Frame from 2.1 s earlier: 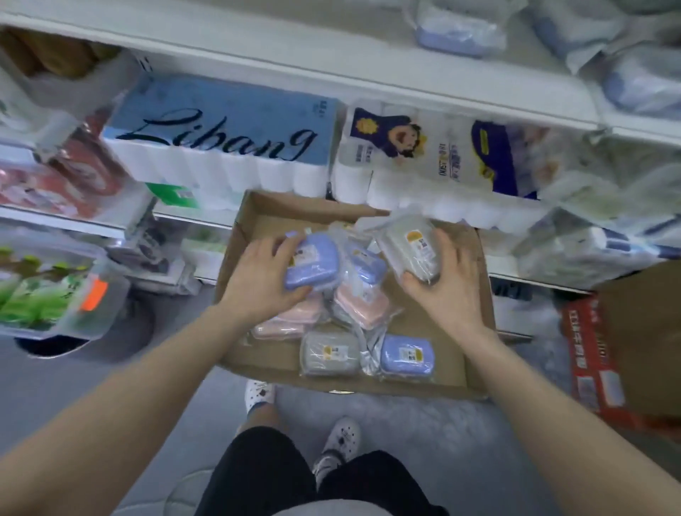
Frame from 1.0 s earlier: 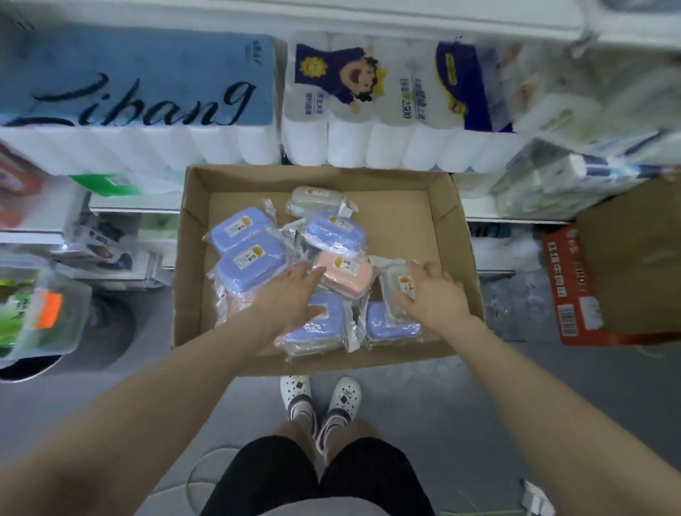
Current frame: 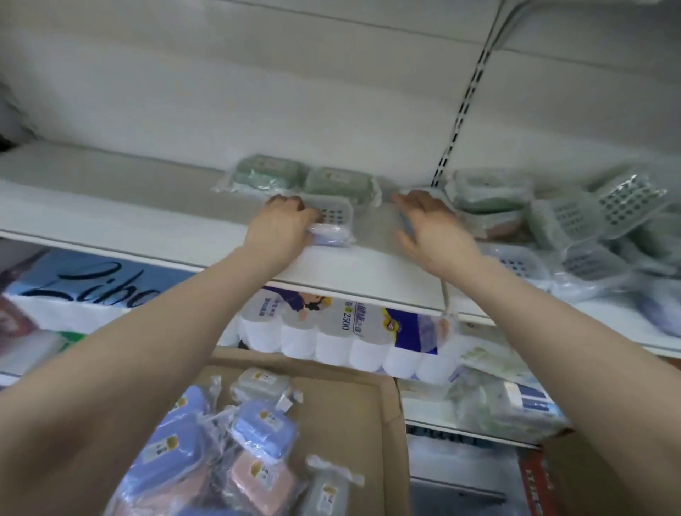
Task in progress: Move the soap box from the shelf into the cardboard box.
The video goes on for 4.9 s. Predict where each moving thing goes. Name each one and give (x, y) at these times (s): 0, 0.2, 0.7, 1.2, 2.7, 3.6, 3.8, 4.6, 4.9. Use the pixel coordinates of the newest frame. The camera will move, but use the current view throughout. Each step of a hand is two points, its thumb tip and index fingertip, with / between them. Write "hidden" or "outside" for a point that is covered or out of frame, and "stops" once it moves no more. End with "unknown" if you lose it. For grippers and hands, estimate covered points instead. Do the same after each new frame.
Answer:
blue soap box: (325, 218) (304, 225) (275, 217) (281, 234) (233, 476) (226, 472) stops
green soap box: (340, 186) (340, 186) (344, 198) (345, 231) (309, 465) (324, 460) stops
green soap box: (269, 173) (269, 173) (269, 173) (269, 173) (269, 173) (269, 173) (269, 176) (282, 207) (270, 221)
blue soap box: (420, 207) (420, 207) (420, 207) (420, 207) hidden (417, 207) (410, 203) (355, 219) (343, 215)
left hand: (309, 236)/(310, 219) (286, 227)/(285, 214) (263, 174)/(249, 174) (283, 263)/(265, 214) (211, 487)/(227, 433) (270, 211)/(269, 172) (281, 201)/(277, 164) (284, 225)/(277, 193) (275, 239)/(267, 196)
right hand: (400, 232)/(398, 197) (359, 199)/(359, 173) (338, 215)/(357, 191) (341, 251)/(363, 215) (311, 461)/(323, 430) (401, 231)/(415, 207) (403, 227)/(394, 200) (361, 185)/(372, 191) (334, 231)/(357, 209)

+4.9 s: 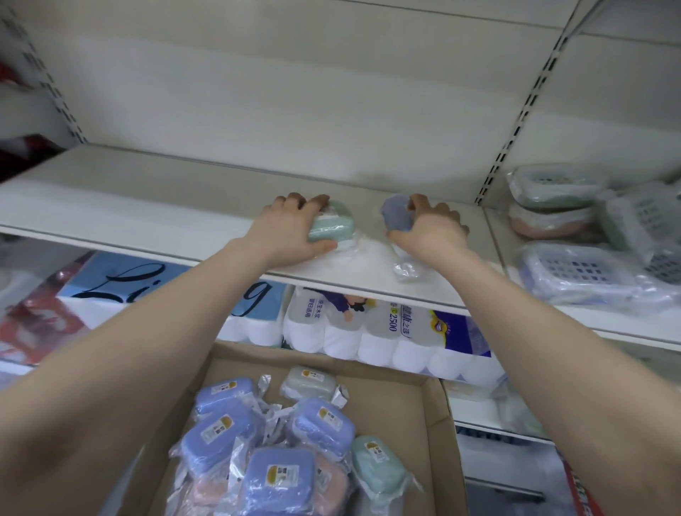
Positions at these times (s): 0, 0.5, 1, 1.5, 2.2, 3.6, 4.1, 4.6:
green soap box: (328, 223) (294, 346) (289, 499) (303, 460) (291, 462) stops
blue soap box: (402, 216) (398, 327) (359, 491) (362, 457) (372, 463) stops
blue soap box: (575, 273) (575, 273) (575, 273) (575, 273) (575, 273) (566, 267) (552, 265) (410, 350)
blue soap box: (660, 271) (660, 271) (660, 271) (660, 271) (660, 271) (651, 277) (635, 275) (514, 381)
left hand: (335, 242)/(322, 197) (294, 380)/(285, 315) outside/(289, 470) (297, 486)/(304, 424) (402, 366)/(402, 344) (586, 253)/(568, 229) (555, 298)/(551, 244) (422, 394)/(396, 337)
right hand: (392, 232)/(413, 208) (383, 366)/(412, 312) outside/(368, 469) (353, 486)/(367, 439) (559, 397)/(565, 363) outside (659, 316)/(675, 249) (524, 428)/(551, 353)

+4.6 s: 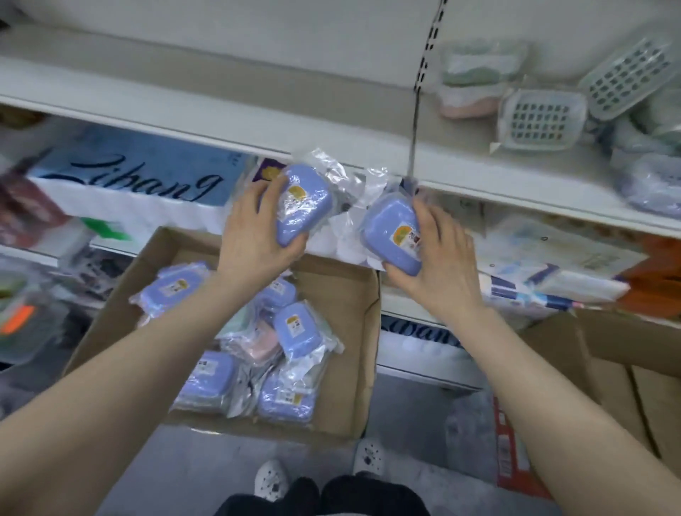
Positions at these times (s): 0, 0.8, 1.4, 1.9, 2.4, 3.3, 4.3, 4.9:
blue soap box: (301, 200) (289, 284) stops
blue soap box: (394, 232) (339, 297) (342, 310) stops
pink soap box: (471, 101) (471, 101) (471, 101) (471, 101) (471, 101) (498, 101) (448, 115) (227, 317)
green soap box: (541, 119) (541, 119) (541, 119) (541, 119) (534, 120) (547, 118) (517, 139) (330, 296)
left hand: (303, 231)/(283, 182) (288, 297)/(286, 264) (293, 292)/(293, 264) (357, 207)/(361, 191) (467, 135)/(475, 88) (479, 103)/(481, 70) (421, 155)/(408, 88) (233, 339)/(209, 301)
right hand: (390, 264)/(418, 199) (340, 308)/(349, 279) (353, 302)/(362, 277) (467, 227)/(468, 190) (559, 134)/(584, 82) (562, 140)/(579, 96) (510, 165)/(549, 115) (332, 325)/(341, 273)

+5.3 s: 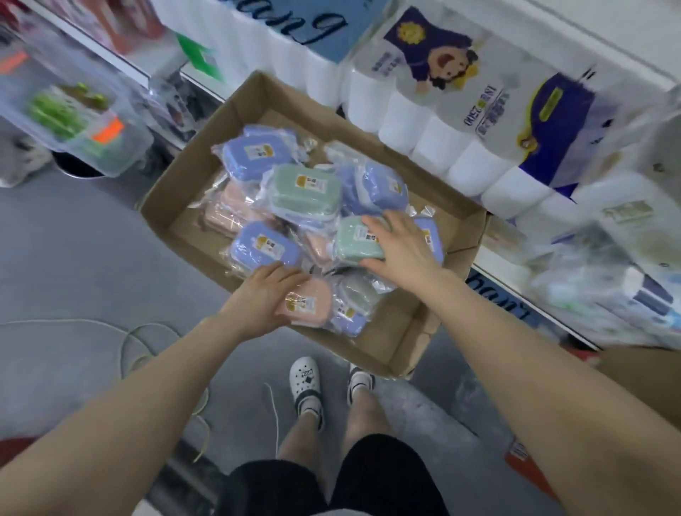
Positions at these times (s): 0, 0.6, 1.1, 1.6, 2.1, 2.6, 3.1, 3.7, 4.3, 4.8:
green soap box: outside outside outside outside outside outside outside (617, 64) (354, 331) (360, 321)
pink soap box: outside outside outside outside outside outside outside outside (412, 316) (408, 292)
left hand: (288, 329)/(303, 279) (309, 300)/(323, 262) (437, 190)/(459, 167) outside outside outside outside (575, 131)/(598, 11) (330, 358)/(358, 316) (335, 332)/(372, 306)
right hand: (362, 261)/(366, 214) (370, 252)/(378, 210) (639, 239)/(680, 177) outside outside outside outside outside (406, 334)/(429, 296) (400, 297)/(420, 279)

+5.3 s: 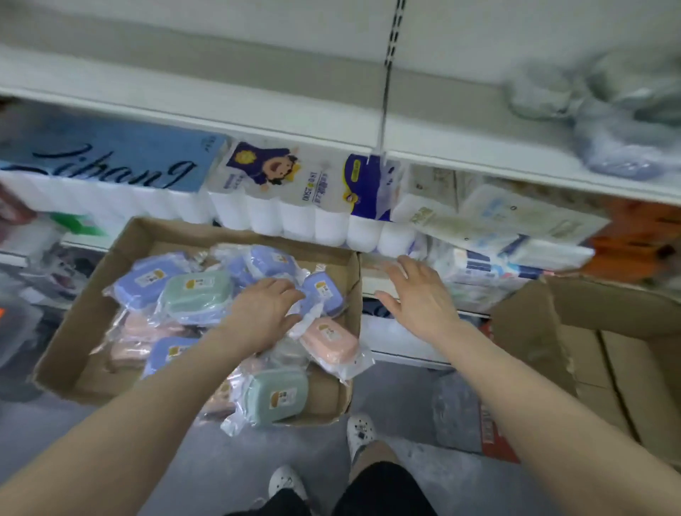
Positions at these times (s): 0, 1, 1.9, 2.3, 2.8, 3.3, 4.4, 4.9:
green soap box: (543, 91) (550, 88) (463, 80) (464, 108) (418, 117) (172, 235) (176, 325) (185, 340)
blue soap box: (626, 147) (604, 146) (526, 118) (519, 124) (490, 112) (296, 202) (225, 264) (238, 258)
left hand: (293, 324)/(291, 306) (536, 119)/(553, 74) (440, 30)/(425, 42) (462, 93)/(447, 75) (424, 155)/(401, 94) (202, 258)/(157, 219) (193, 348)/(169, 309) (235, 277)/(231, 247)
right hand: (381, 292)/(389, 271) (606, 168)/(624, 131) (556, 88)/(546, 87) (517, 112)/(524, 103) (483, 136)/(504, 97) (290, 233)/(303, 174) (226, 283)/(222, 251) (309, 255)/(306, 220)

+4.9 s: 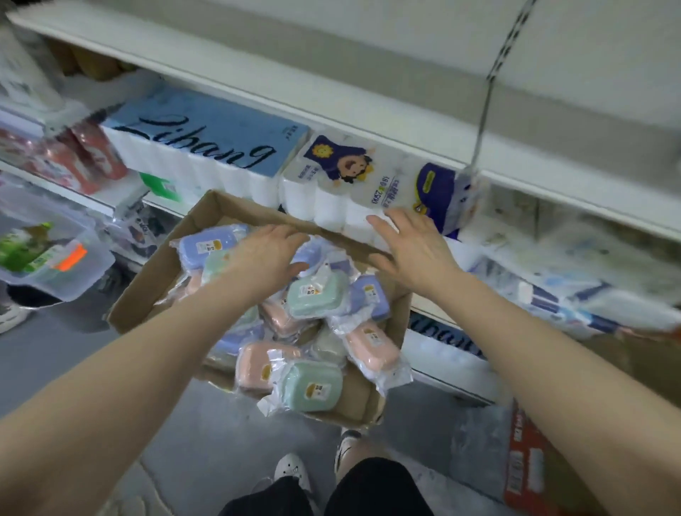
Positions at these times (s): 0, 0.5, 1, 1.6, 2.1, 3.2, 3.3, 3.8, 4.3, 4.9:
green soap box: outside outside outside outside (620, 137) (571, 148) (527, 155) (250, 275) (201, 311) (190, 288)
green soap box: outside outside outside outside outside outside outside (330, 251) (240, 266) (241, 257)
left hand: (302, 266)/(303, 237) (554, 206)/(571, 177) outside outside (610, 126)/(631, 82) (581, 183)/(584, 123) (535, 191)/(535, 131) (260, 304)/(236, 267) (209, 331)/(179, 301) (203, 296)/(171, 279)
right hand: (377, 260)/(379, 224) outside outside outside outside outside (634, 174)/outside (326, 275)/(356, 231) (253, 293)/(256, 250) (256, 274)/(256, 237)

